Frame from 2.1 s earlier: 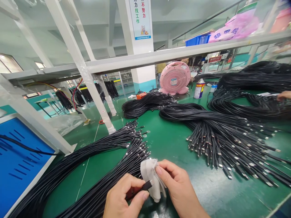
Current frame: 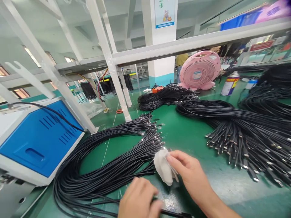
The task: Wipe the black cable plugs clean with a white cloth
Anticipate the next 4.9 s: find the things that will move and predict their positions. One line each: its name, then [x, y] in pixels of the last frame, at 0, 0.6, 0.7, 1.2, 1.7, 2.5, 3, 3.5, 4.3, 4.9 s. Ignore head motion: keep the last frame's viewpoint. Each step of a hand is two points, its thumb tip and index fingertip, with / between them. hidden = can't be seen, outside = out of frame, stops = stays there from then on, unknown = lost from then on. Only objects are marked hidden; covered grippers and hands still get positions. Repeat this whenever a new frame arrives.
white cloth: [164, 166] [164, 167] [164, 166] [165, 165] [170, 158] [158, 170] [157, 168] [156, 164] [157, 170] [158, 169]
black cable with plug: hidden hidden hidden [146, 167] [145, 152] [149, 161] [149, 162] [150, 162] [151, 165] [150, 165]
left hand: [148, 191]/[151, 190] [133, 182]/[141, 175] [137, 183]/[141, 178] [140, 172]/[145, 174] [146, 156]/[146, 153] [148, 165]/[151, 167] [147, 165]/[149, 163] [147, 166]/[150, 162] [150, 166]/[151, 171] [150, 164]/[146, 177]
right hand: [166, 156]/[163, 159] [166, 156]/[162, 159] [166, 155]/[162, 158] [168, 155]/[164, 157] [171, 147]/[167, 153] [155, 155]/[155, 166] [153, 154]/[151, 162] [155, 153]/[150, 157] [154, 156]/[152, 165] [153, 157]/[153, 167]

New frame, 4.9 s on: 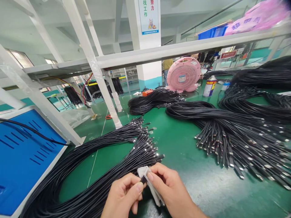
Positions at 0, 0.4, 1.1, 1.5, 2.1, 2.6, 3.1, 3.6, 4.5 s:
white cloth: [152, 185] [153, 179] [151, 183] [152, 178] [151, 179] [152, 189] [152, 185] [154, 187] [154, 182]
left hand: [144, 181]/[140, 197] [145, 185]/[144, 188] [145, 186]/[144, 189] [144, 186]/[144, 189] [144, 183]/[143, 187] [145, 183]/[143, 195] [142, 183]/[144, 180] [146, 185]/[141, 199] [145, 186]/[142, 199]
right hand: [146, 171]/[146, 183] [151, 166]/[148, 174] [150, 169]/[148, 177] [152, 168]/[150, 178] [151, 169]/[146, 175] [148, 173]/[145, 183] [148, 171]/[144, 178] [149, 170]/[146, 181] [152, 167]/[148, 173]

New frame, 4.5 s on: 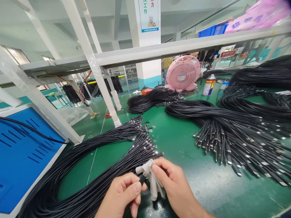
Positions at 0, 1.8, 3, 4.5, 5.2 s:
white cloth: [153, 179] [154, 176] [144, 180] [147, 198] outside
black cable with plug: [142, 179] outside hidden hidden hidden
black cable with plug: hidden hidden [131, 185] outside outside
left hand: [144, 183]/[141, 196] [137, 208]/[140, 206] [127, 189]/[133, 187] outside outside
right hand: [151, 164]/[147, 170] [154, 163]/[149, 165] [141, 167]/[141, 173] [137, 183]/[144, 191] outside

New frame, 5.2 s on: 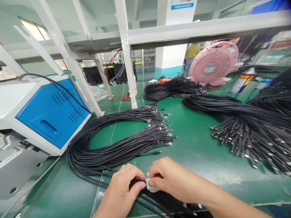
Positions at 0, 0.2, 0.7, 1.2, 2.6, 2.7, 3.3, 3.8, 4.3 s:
white cloth: [151, 183] [149, 184] [155, 184] [159, 172] [179, 142] [173, 138] [160, 144] [156, 140] [157, 144]
black cable with plug: hidden hidden hidden hidden [152, 143] [151, 138] [150, 140] [147, 138] [149, 141]
left hand: [141, 182]/[144, 185] [141, 182]/[142, 184] [141, 181]/[142, 182] [139, 180]/[140, 182] [146, 146]/[149, 148] [147, 142]/[150, 145] [151, 141]/[152, 147] [148, 140]/[148, 145] [149, 143]/[151, 147]
right hand: [154, 182]/[157, 189] [154, 182]/[155, 189] [156, 181]/[157, 188] [161, 170]/[165, 179] [180, 130]/[180, 140] [172, 125]/[173, 135] [156, 134]/[153, 141] [154, 131]/[156, 140] [154, 134]/[153, 144]

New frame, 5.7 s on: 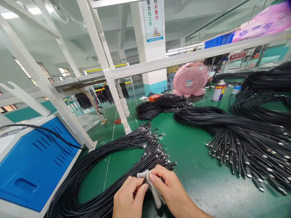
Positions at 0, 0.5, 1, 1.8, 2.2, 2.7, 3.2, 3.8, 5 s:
white cloth: [154, 188] [155, 191] [154, 187] [155, 183] [156, 181] [157, 173] [159, 172] [182, 162] [176, 208]
black cable with plug: [144, 180] [145, 184] [142, 181] [144, 181] [147, 184] [149, 185] hidden hidden hidden
left hand: [144, 183]/[146, 187] [144, 186]/[145, 193] [144, 186]/[143, 193] [143, 188]/[144, 189] [141, 187]/[146, 190] [144, 188]/[146, 193] unknown
right hand: [148, 172]/[147, 185] [149, 175]/[148, 188] [150, 171]/[151, 185] [153, 171]/[153, 183] [155, 169]/[153, 179] [158, 167]/[155, 174] [162, 161]/[159, 164] [188, 149]/[180, 149] [171, 188]/[170, 203]

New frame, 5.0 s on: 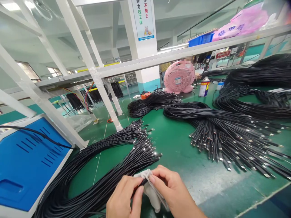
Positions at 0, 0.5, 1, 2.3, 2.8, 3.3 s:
white cloth: [152, 190] [154, 187] [150, 189] [147, 174] [157, 177] [160, 174]
left hand: [138, 186]/[144, 183] [139, 185]/[143, 180] [142, 185]/[142, 198] [143, 190]/[144, 194] unknown
right hand: [149, 174]/[148, 187] [151, 171]/[149, 182] [148, 175]/[144, 187] [150, 173]/[146, 179] [156, 171]/[154, 180] [159, 165]/[160, 177]

